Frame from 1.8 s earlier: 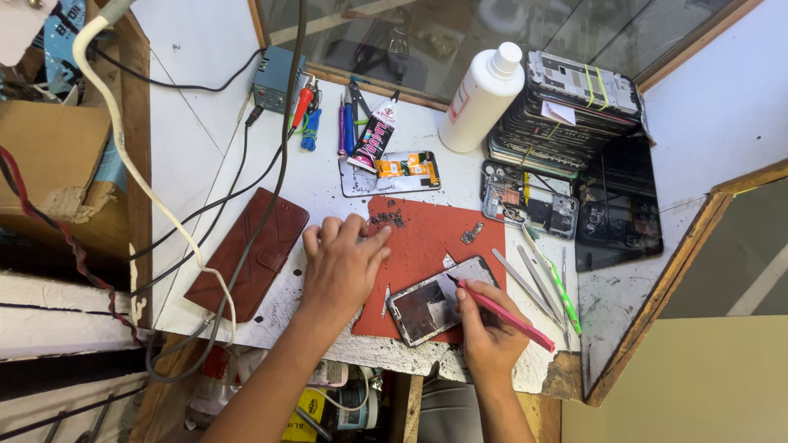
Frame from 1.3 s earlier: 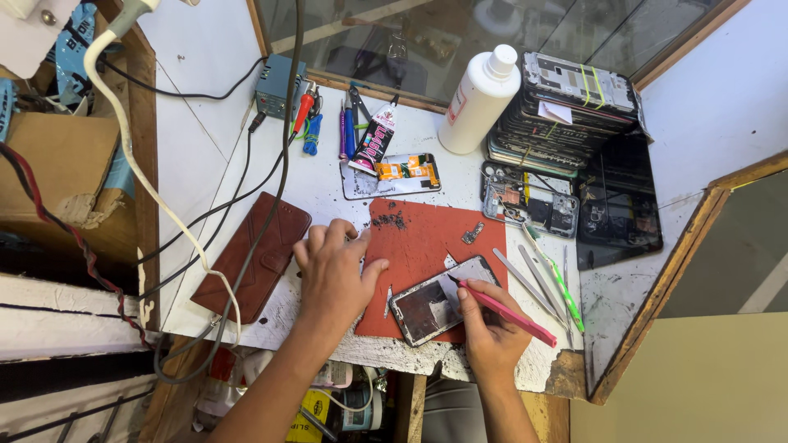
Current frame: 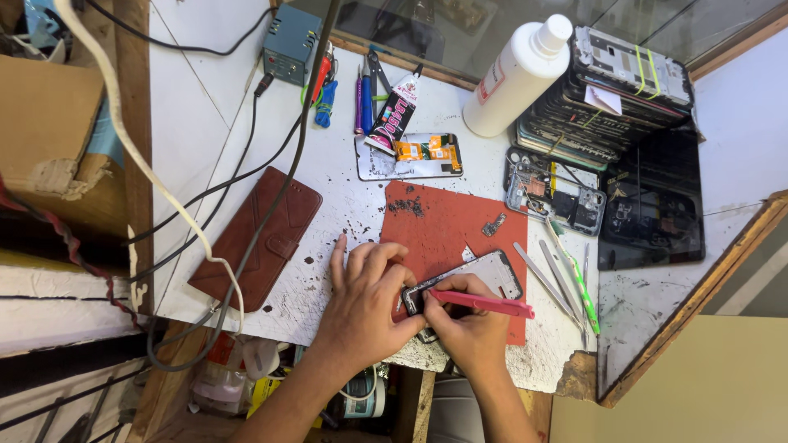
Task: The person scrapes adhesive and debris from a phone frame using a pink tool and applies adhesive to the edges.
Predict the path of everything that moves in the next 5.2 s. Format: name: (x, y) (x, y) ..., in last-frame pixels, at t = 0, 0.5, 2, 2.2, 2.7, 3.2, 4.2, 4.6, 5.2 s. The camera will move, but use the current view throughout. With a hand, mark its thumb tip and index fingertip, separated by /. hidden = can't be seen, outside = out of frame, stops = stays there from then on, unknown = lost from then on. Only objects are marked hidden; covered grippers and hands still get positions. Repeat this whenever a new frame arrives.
pink utility knife: (478, 302) (479, 309) (479, 309) (480, 310) (477, 312) (474, 317) (474, 319) (470, 320) (509, 314)
left hand: (422, 319)/(406, 286) (423, 316)/(402, 286) (402, 278)/(386, 284) (404, 280)/(386, 288) (406, 281)/(398, 274) (409, 294)/(403, 291) stops
right hand: (428, 297)/(437, 290) (429, 296)/(438, 289) (429, 296)/(439, 294) (431, 292)/(441, 291) (427, 296)/(438, 295) (424, 296)/(440, 297) (428, 290)/(441, 292) (426, 290)/(439, 291) (452, 290)/(467, 289)

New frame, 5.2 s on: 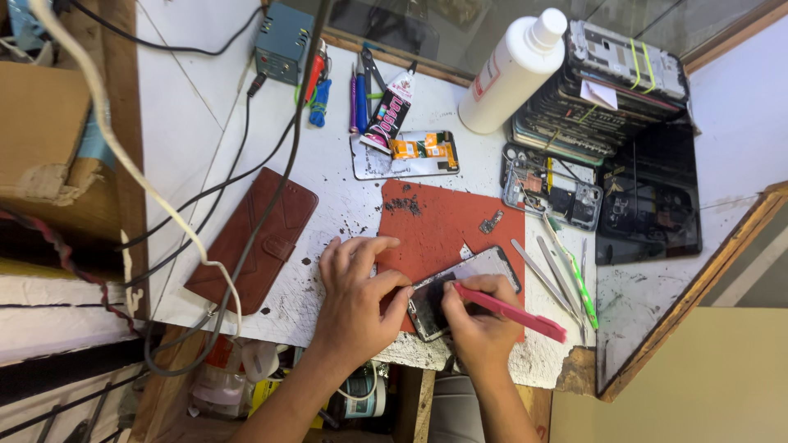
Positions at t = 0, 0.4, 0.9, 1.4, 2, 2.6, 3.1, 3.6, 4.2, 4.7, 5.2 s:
pink utility knife: (507, 310) (492, 327) (460, 247) (403, 272) (428, 274) (415, 293) (497, 308) (572, 317) (567, 321) (504, 282) (509, 283)
silver and black phone frame: (462, 293) (458, 292) (458, 292) (458, 292) (458, 292) (458, 292) (458, 292) (458, 292) (446, 303) (443, 301) (437, 302)
left hand: (406, 294)/(402, 290) (413, 295)/(413, 262) (384, 265)/(376, 246) (381, 263)/(374, 246) (377, 260)/(371, 246) (379, 262)/(374, 257) (384, 266)/(369, 279) (440, 318)/(409, 276) (447, 360)/(421, 273) (421, 281)/(422, 267) (275, 247)/(340, 228)
right hand: (450, 287)/(465, 286) (438, 305)/(448, 296) (429, 241)/(432, 228) (400, 276)/(391, 253) (415, 269)/(414, 252) (401, 289)/(410, 284) (479, 299)/(484, 288) (554, 317)/(550, 309) (512, 321)/(524, 309) (451, 284)/(465, 278) (453, 282)/(467, 277)

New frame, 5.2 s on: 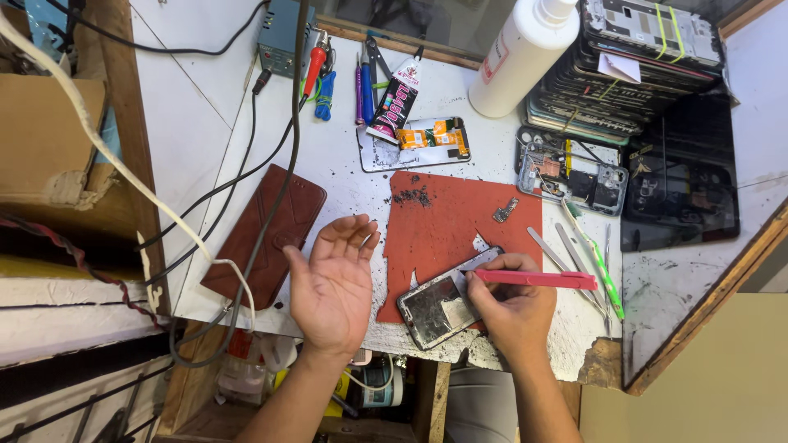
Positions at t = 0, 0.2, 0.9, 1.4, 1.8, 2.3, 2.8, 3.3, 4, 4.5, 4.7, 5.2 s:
pink utility knife: (532, 278) (534, 278) (527, 278) (522, 283) (520, 288) (523, 289) (525, 290) (520, 291) (524, 293) stops
left hand: (285, 246)/(349, 225) (284, 256)/(343, 236) (445, 306)/(441, 283) (458, 288)/(453, 265) (455, 286)/(450, 262) (456, 285)/(451, 265) stops

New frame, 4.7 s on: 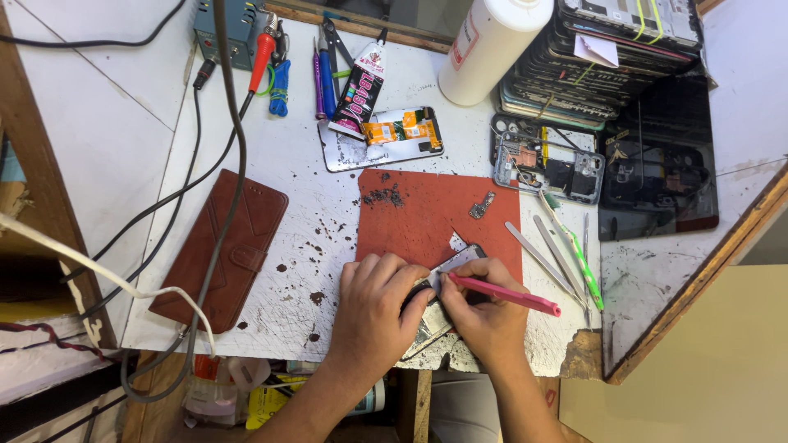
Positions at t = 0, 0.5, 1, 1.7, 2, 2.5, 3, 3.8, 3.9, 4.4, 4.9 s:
pink utility knife: (500, 293) (504, 291) (508, 290) (508, 289) (507, 289) (507, 287) (509, 285) (536, 292) (530, 301) (530, 275) (515, 269)
left hand: (431, 293)/(425, 275) (431, 294)/(425, 276) (431, 294)/(425, 274) (430, 294)/(424, 275) (430, 294)/(424, 276) (430, 294)/(425, 276) (430, 294)/(424, 276) (433, 300)/(426, 277) (435, 301)/(429, 269) (428, 292)/(413, 286) (427, 297)/(418, 271)
right hand: (445, 279)/(459, 277) (447, 276)/(462, 274) (452, 274)/(466, 270) (451, 274)/(464, 269) (448, 274)/(460, 273) (451, 272)/(464, 269) (454, 268)/(467, 267) (477, 282)/(486, 272) (470, 295)/(476, 284) (466, 275)/(480, 265) (457, 264)/(469, 259)

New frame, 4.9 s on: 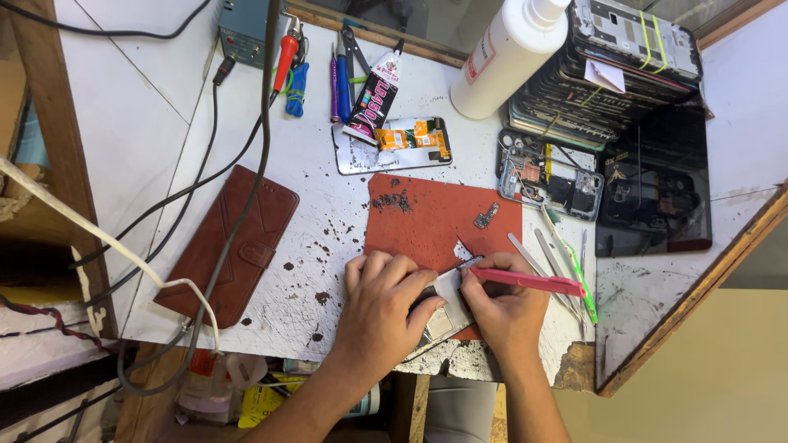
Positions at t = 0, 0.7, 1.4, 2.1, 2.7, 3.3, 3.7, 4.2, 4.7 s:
pink utility knife: (523, 279) (524, 284) (526, 286) (526, 288) (527, 288) (527, 287) (545, 292) (539, 288) (548, 289)
left hand: (441, 303)/(432, 278) (442, 304)/(432, 279) (442, 304)/(433, 279) (442, 303)/(433, 280) (443, 303)/(435, 279) (446, 305)/(437, 280) (366, 265)/(349, 233) (276, 250)/(242, 220) (256, 239)/(225, 215)
right hand: (467, 272)/(479, 268) (468, 273)/(481, 269) (471, 273)/(483, 272) (469, 274)/(478, 271) (468, 276)/(479, 275) (468, 278)/(481, 275) (483, 274)/(499, 273) (479, 271)/(494, 272) (498, 268)/(505, 264)

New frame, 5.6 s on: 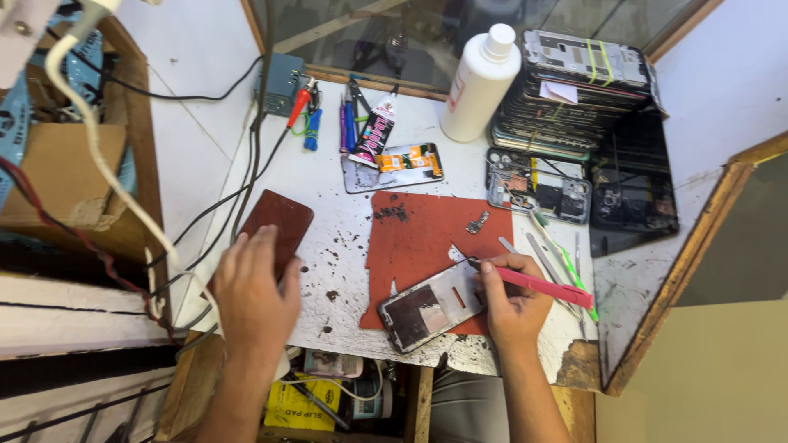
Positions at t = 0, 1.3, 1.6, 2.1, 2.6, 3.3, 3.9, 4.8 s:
pink utility knife: (536, 283) (508, 274) (514, 276) (526, 277) (546, 275) (550, 273) (548, 273) (516, 273)
left hand: (309, 265)/(276, 227) (450, 281)/(437, 269) (450, 279)/(436, 268) (449, 279)/(436, 267) (446, 279)/(466, 251) (420, 250)/(431, 238) (380, 206)/(384, 200) (418, 231)/(418, 213)
right hand: (487, 267)/(493, 264) (460, 277)/(470, 270) (463, 272)/(474, 267) (473, 271)/(485, 266) (489, 264)/(505, 259) (492, 262)/(507, 258) (492, 263)/(509, 260) (465, 274)/(476, 270)

